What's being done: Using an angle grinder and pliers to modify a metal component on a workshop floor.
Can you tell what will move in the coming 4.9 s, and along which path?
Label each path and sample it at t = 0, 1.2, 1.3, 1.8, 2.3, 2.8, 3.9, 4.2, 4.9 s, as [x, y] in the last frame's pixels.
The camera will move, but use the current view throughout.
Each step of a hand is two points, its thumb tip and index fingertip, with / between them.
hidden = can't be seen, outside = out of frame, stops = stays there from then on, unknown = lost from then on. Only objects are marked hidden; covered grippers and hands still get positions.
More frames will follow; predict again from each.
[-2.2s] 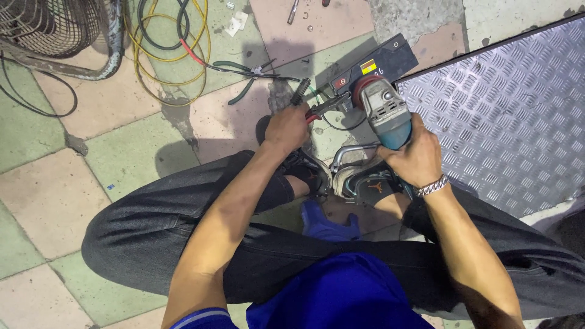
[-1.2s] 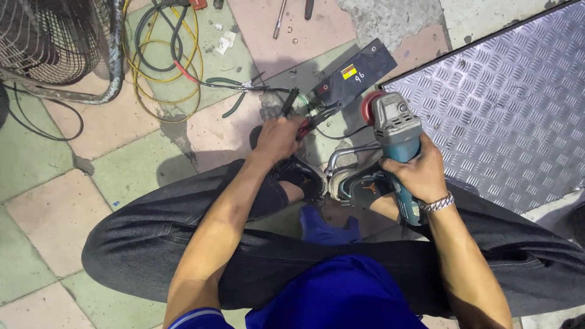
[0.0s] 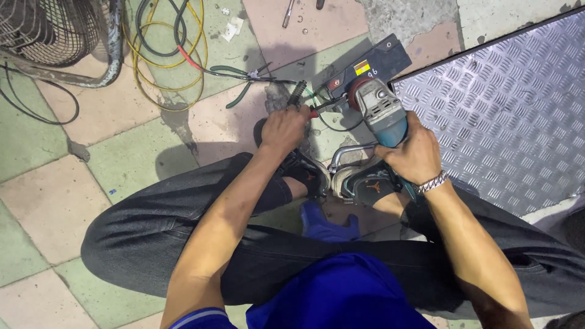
teal angle grinder: [384, 117] [400, 148] [402, 143] [420, 130] [420, 128] [418, 140] [397, 170] [403, 172] [400, 173]
red-handled pliers: [320, 109] [270, 80] [270, 81] [294, 1] [312, 2] outside [341, 124] [344, 121] [323, 149]
left hand: [299, 116]/[299, 120] [273, 97]/[272, 95] [275, 97]/[270, 96] [293, 25]/[288, 13] [296, 15]/[301, 15] [321, 22]/[310, 15] [379, 141]/[359, 131] [371, 143]/[357, 140] [328, 164]/[316, 167]
right hand: [373, 152]/[396, 126] [376, 152]/[393, 138] [377, 152]/[392, 137] [403, 133]/[406, 120] [433, 133]/[404, 120] [423, 145]/[399, 125] [392, 180]/[380, 154] [399, 183]/[385, 155] [395, 187]/[382, 157]

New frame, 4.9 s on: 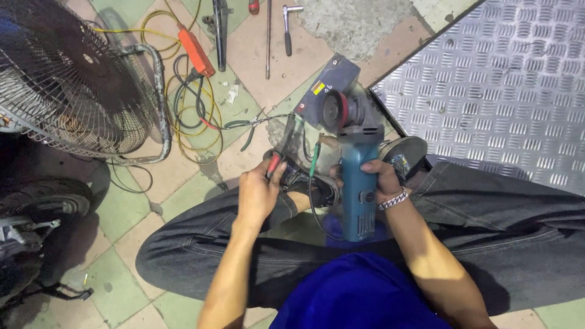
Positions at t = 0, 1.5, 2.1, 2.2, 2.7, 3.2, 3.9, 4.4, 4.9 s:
teal angle grinder: [358, 159] [354, 140] [345, 145] [346, 145] [345, 148] [346, 148] [342, 153] stops
red-handled pliers: [279, 155] [289, 148] [291, 151] [291, 151] [290, 153] [291, 155] [273, 141] stops
left hand: [285, 166]/[279, 171] [290, 157]/[286, 157] [290, 162]/[284, 159] [289, 164]/[284, 158] [285, 166]/[280, 154] [284, 168]/[278, 154] [249, 147]/[261, 133] [249, 150]/[262, 135] [251, 153]/[256, 145]
right hand: [353, 171]/[341, 150] [337, 162]/[358, 142] [339, 168]/[365, 138] [336, 168]/[364, 138] [336, 171]/[362, 142] [338, 171]/[361, 142] [339, 175]/[358, 145] stops

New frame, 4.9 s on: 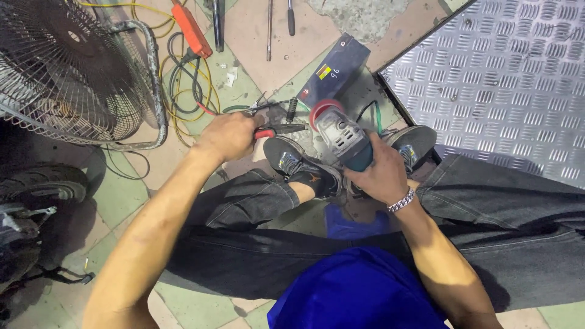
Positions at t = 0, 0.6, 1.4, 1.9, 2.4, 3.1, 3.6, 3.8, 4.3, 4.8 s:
teal angle grinder: [346, 143] [347, 142] [371, 149] [362, 146] [362, 136] [345, 142] [344, 143] [344, 143] [341, 146] [345, 143]
red-handled pliers: [271, 131] [268, 121] [324, 161] [329, 149] [284, 148] [294, 155] [293, 155] [293, 156] [291, 156] [286, 158]
left hand: [249, 143]/[254, 133] [253, 142]/[253, 133] [330, 166]/[328, 165] [329, 152]/[333, 160] [284, 166]/[282, 160] [294, 171]/[289, 164] [295, 172]/[289, 162] [295, 173]/[289, 162] [294, 172]/[288, 162] [284, 176]/[280, 165]
right hand: [344, 168]/[363, 134] [343, 170]/[360, 138] [375, 157]/[362, 146] [365, 160]/[355, 144] [352, 161]/[367, 135] [336, 167]/[362, 137] [336, 168]/[363, 136] [335, 169]/[360, 139] [331, 171]/[352, 144] [336, 168]/[364, 138]

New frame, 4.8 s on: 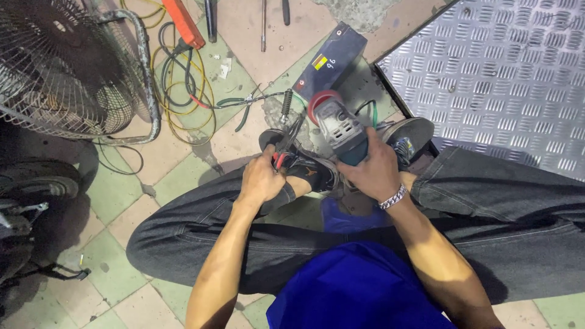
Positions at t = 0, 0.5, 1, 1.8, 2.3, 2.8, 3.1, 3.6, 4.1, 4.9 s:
teal angle grinder: [344, 135] [338, 144] [334, 148] [331, 148] [358, 148] [357, 150] [355, 150] [351, 157] [353, 156] [352, 151]
red-handled pliers: [283, 152] [262, 129] [263, 125] [263, 124] [286, 159] [313, 164] [312, 164] [285, 155] [287, 149] [280, 144]
left hand: [281, 169]/[277, 159] [242, 143]/[250, 138] [237, 134]/[237, 128] [239, 134]/[239, 124] [285, 174]/[289, 170] [315, 180]/[308, 169] [315, 178]/[310, 181] [281, 172]/[272, 172] [268, 165]/[270, 155] [282, 170]/[278, 164]
right hand: [334, 161]/[363, 131] [331, 169]/[354, 142] [327, 171]/[349, 143] [328, 172]/[346, 146] [350, 154]/[354, 138] [354, 153]/[350, 143] [347, 154]/[344, 143] [334, 154]/[333, 148] [343, 158]/[330, 145] [345, 161]/[346, 150]

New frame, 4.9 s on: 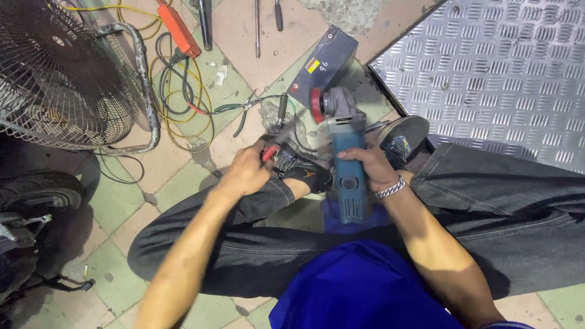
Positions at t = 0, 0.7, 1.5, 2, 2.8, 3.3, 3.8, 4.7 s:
teal angle grinder: [347, 151] [328, 145] [330, 146] [328, 147] [330, 145] [340, 139] [332, 143] [327, 153]
red-handled pliers: [275, 146] [280, 149] [279, 150] [278, 151] [277, 151] [271, 156] [279, 157] [260, 150]
left hand: [278, 172]/[274, 167] [283, 160]/[278, 163] [278, 164]/[273, 161] [277, 167]/[270, 160] [280, 162]/[274, 162] [279, 169]/[274, 168] [276, 167]/[272, 164] [249, 167]/[248, 158]
right hand: [340, 160]/[341, 150] [325, 168]/[338, 144] [327, 170]/[342, 144] [327, 170]/[343, 143] [328, 170]/[344, 144] [331, 164]/[349, 138] [326, 168]/[346, 135] [323, 176]/[340, 142]

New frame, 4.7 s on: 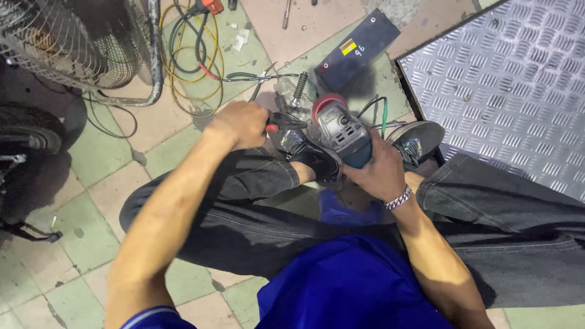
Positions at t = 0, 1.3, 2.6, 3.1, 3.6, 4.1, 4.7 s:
teal angle grinder: [347, 139] [363, 132] [427, 85] outside outside outside [406, 4]
red-handled pliers: [276, 123] [274, 111] [382, 119] [414, 22] outside [257, 35] [258, 112]
left hand: [262, 139]/[261, 130] [258, 130]/[256, 126] [406, 144]/[375, 138] [435, 40]/[404, 41] outside/[422, 5] [274, 56]/[251, 54] [261, 115]/[250, 111]
right hand: [340, 161]/[363, 130] [349, 154]/[367, 131] [437, 74]/[421, 70] [414, 28]/[415, 28] [414, 8]/[416, 8] [407, 29]/[431, 47] [313, 128]/[315, 123]

